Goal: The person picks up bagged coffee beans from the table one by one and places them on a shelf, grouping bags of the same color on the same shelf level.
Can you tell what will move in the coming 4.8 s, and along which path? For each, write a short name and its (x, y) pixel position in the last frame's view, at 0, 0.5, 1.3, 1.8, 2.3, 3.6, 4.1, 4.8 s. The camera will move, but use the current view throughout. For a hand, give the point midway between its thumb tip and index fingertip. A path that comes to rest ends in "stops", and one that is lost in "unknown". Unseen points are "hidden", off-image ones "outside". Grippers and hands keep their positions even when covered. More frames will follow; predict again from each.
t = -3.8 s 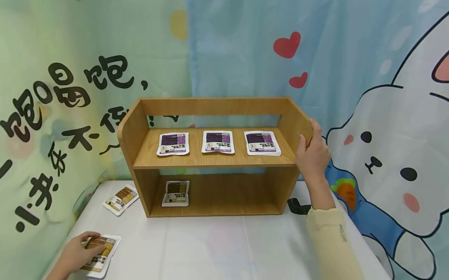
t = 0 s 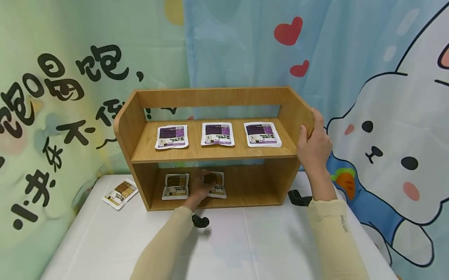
left hand: (228, 175) (227, 176) (226, 177) (221, 194) (180, 220) (142, 177) (146, 184) (146, 192)

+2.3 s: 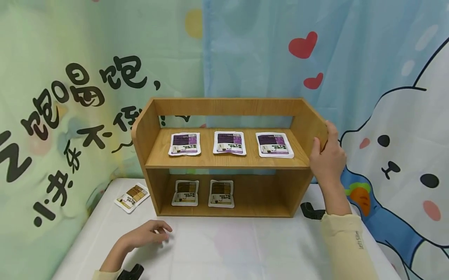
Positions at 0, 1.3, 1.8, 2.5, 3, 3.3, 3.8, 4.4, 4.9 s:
yellow-brown coffee bean bag: (133, 198) (133, 198) (136, 197) (132, 203) (132, 217) (134, 222) (152, 231) (194, 218) (224, 206)
left hand: (189, 226) (153, 182) (157, 189) (156, 196) (154, 209) (158, 214) (175, 222) (213, 211) (241, 199)

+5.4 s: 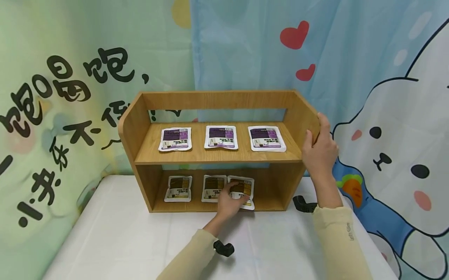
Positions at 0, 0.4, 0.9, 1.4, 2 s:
yellow-brown coffee bean bag: (241, 192) (249, 189) (251, 185) stops
left hand: (257, 185) (265, 182) (267, 179) (265, 182) (265, 182)

